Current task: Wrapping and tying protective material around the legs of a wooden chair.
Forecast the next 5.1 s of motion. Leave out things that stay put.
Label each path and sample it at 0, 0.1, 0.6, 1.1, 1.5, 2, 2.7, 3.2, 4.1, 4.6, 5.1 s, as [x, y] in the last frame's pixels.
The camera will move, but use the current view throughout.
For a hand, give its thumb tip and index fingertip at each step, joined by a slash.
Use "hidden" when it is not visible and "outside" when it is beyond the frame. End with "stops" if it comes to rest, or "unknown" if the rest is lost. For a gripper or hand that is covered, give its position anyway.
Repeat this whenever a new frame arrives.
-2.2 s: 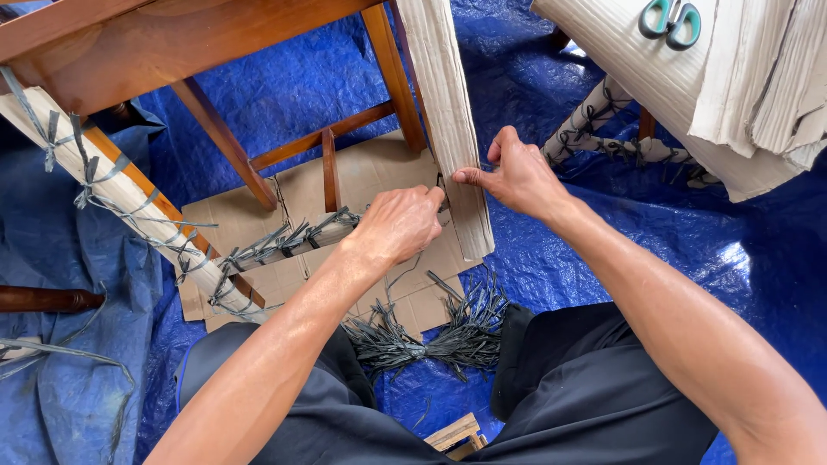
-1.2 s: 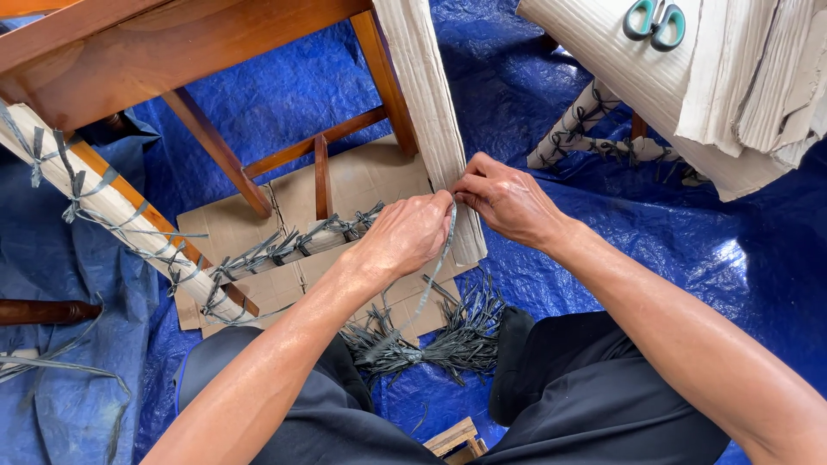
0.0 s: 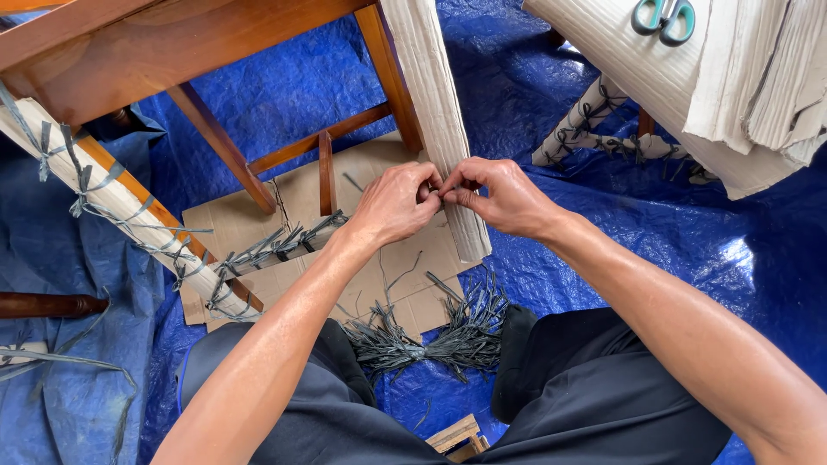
grey plastic tie strip: [438, 192] [438, 193] [432, 197] [455, 177] [463, 180] [462, 174] [468, 175] [471, 180] [479, 174] [511, 162] [474, 157]
left hand: [436, 200]/[433, 195] [433, 196]/[428, 197] [426, 183]/[427, 190] [406, 161]/[414, 171] [398, 149]/[394, 173] [394, 160]/[397, 178] [385, 134]/[388, 146] [427, 138]/[428, 145] [415, 123]/[417, 125] [475, 167]/[483, 148] [452, 187]/[458, 177]
right hand: [448, 199]/[447, 191] [454, 200]/[446, 188] [445, 211]/[443, 198] [465, 189]/[472, 183] [474, 181]/[482, 187] [477, 174]/[487, 175] [502, 176]/[500, 161] [474, 140]/[469, 155] [476, 141]/[469, 151] [494, 147]/[485, 152] [483, 158]/[481, 149]

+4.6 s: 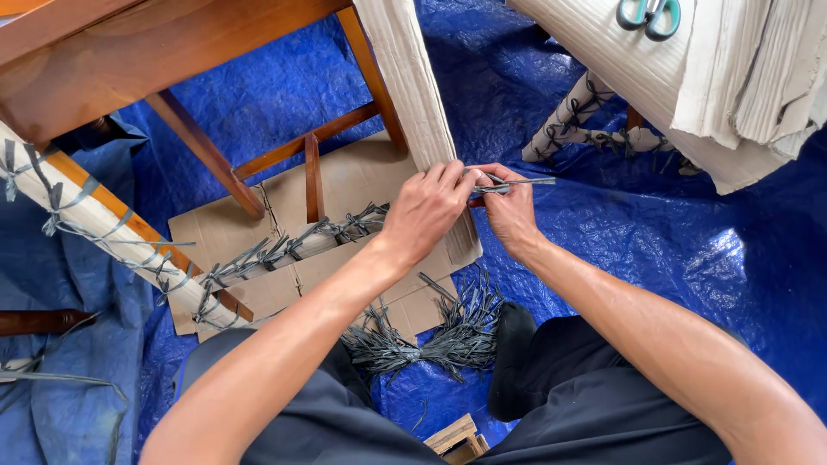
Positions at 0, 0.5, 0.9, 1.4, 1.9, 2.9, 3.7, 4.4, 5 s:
grey plastic tie strip: [491, 186] [451, 186] [440, 197] [458, 174] [446, 192] [445, 185] [449, 180] [446, 185] [481, 188]
left hand: [455, 194]/[461, 175] [430, 220]/[435, 210] [434, 229]/[439, 219] [454, 175]/[449, 163] [431, 186]/[432, 191] [444, 181]/[448, 186] [421, 183]/[423, 189] [442, 200]/[425, 206] [466, 174]/[455, 162]
right hand: [473, 170]/[465, 174] [461, 185]/[459, 176] [458, 197]/[443, 183] [448, 186]/[445, 187] [449, 183]/[446, 189] [465, 199]/[456, 190] [471, 168]/[475, 174] [445, 199]/[453, 187] [457, 191]/[464, 188]

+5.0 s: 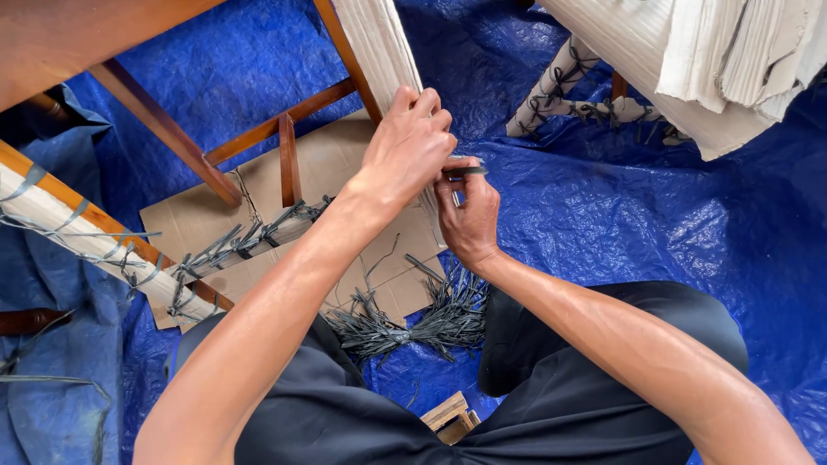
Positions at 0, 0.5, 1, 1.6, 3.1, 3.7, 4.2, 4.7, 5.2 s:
grey plastic tie strip: [463, 168] [467, 161] [455, 150] [454, 150] [436, 157] [444, 157] [446, 160] [409, 162] [409, 162]
long folded white corrugated cardboard strip: [392, 78] [392, 78] [392, 78] [392, 78] [392, 78] [392, 78] [392, 78] [392, 78] [409, 168]
left hand: [447, 154]/[435, 142] [442, 165]/[434, 147] [438, 157]/[431, 145] [442, 154]/[433, 148] [431, 162]/[422, 157] [422, 168]/[426, 150] [413, 159]/[422, 148] [378, 142]/[386, 126] [288, 180]/[287, 158]
right hand: [438, 172]/[445, 169] [449, 160]/[457, 160] [452, 150]/[458, 154] [449, 154]/[450, 159] [441, 157]/[439, 163] [457, 153]/[460, 155] [463, 152]/[466, 156] [491, 162]/[484, 170] [476, 192]/[437, 190]

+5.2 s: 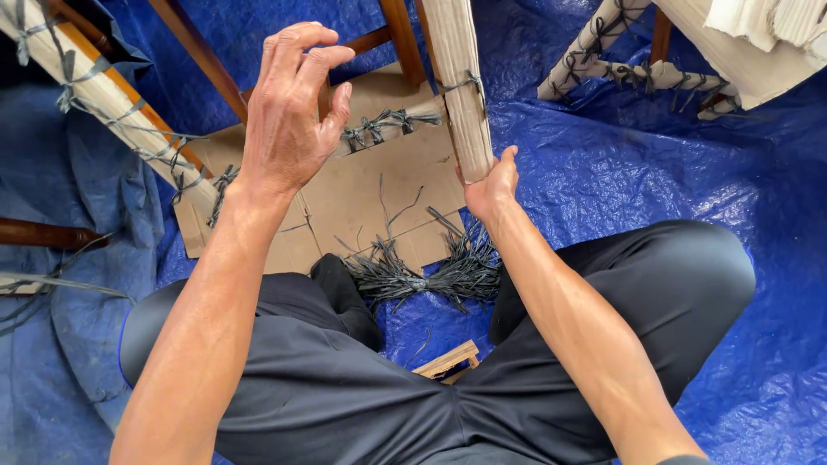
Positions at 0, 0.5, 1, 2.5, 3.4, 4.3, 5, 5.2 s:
grey plastic tie strip: hidden hidden [439, 187] [488, 88] [484, 105] [452, 121] [475, 109] [478, 121]
long folded white corrugated cardboard strip: [463, 88] [460, 63] stops
left hand: [339, 90]/[343, 62] [271, 203]/[248, 178] [227, 340]/[225, 341] [430, 169]/[431, 156] [411, 130]/[416, 133] [441, 137]/[442, 148] [460, 137]/[452, 147] [466, 142]/[460, 147]
right hand: [515, 144]/[474, 140] [503, 161]/[490, 167] [455, 188]/[454, 189] [506, 82]/[505, 84] [495, 94]/[497, 97] [533, 102]/[517, 108] [509, 109]/[504, 112] [507, 110]/[502, 110]

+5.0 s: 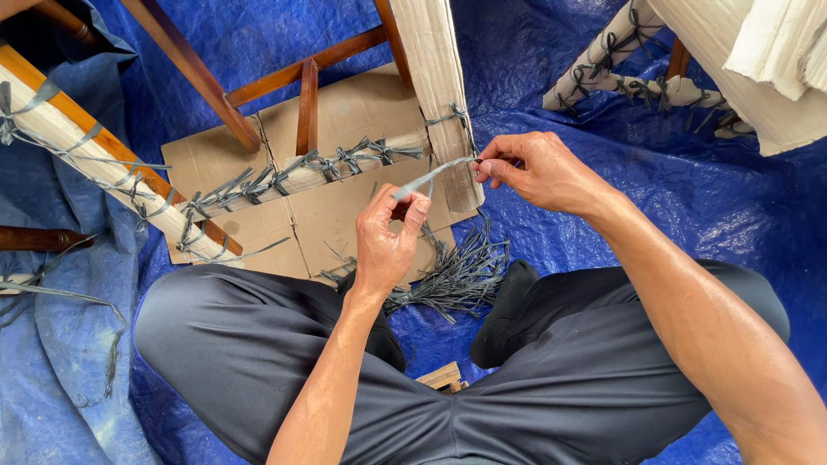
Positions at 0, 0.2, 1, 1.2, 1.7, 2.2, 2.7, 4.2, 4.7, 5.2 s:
grey plastic tie strip: [446, 167] [449, 180] [451, 176] [451, 178] [437, 160] [470, 167] [463, 170] [466, 159] stops
left hand: [428, 201]/[420, 208] [434, 206]/[428, 208] [479, 215]/[470, 212] [486, 218]/[478, 216] [489, 193]/[482, 191] [452, 163]/[453, 152] [456, 174]/[456, 162] [441, 177]/[447, 181] [427, 169]/[431, 180] [471, 186]/[461, 184]
right hand: [483, 166]/[479, 167] [481, 168]/[477, 165] [482, 166]/[480, 157] [477, 169]/[476, 160] [469, 193]/[452, 172] [468, 170]/[460, 167] [471, 164]/[463, 166] [493, 139]/[500, 148] [514, 141]/[533, 146] [456, 180]/[459, 167]

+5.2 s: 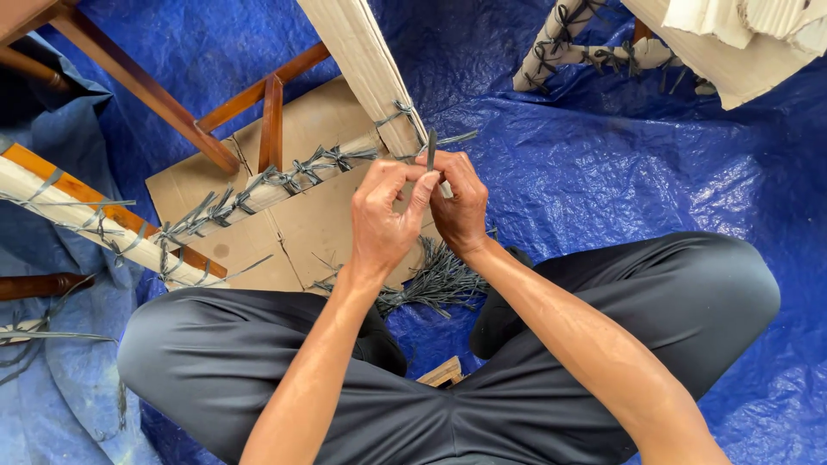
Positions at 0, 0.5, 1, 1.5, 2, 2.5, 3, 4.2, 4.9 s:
grey plastic tie strip: [432, 146] [455, 133] [468, 143] [475, 121] [445, 138] [443, 141] [439, 142] [433, 143] [432, 142]
left hand: [432, 175]/[423, 175] [431, 126]/[427, 121] [430, 129]/[430, 126] [435, 123]/[431, 121] [430, 123]/[428, 120] [429, 128]/[428, 123] [426, 130]/[426, 120] [416, 148]/[424, 125] [408, 142]/[416, 124]
right hand: [423, 171]/[424, 158] [424, 164]/[431, 158] [442, 145]/[451, 147] [457, 125]/[460, 129] [448, 131]/[441, 134] [446, 134]/[447, 135] [442, 135]/[436, 141] [443, 145]/[439, 142] [444, 147]/[442, 147]

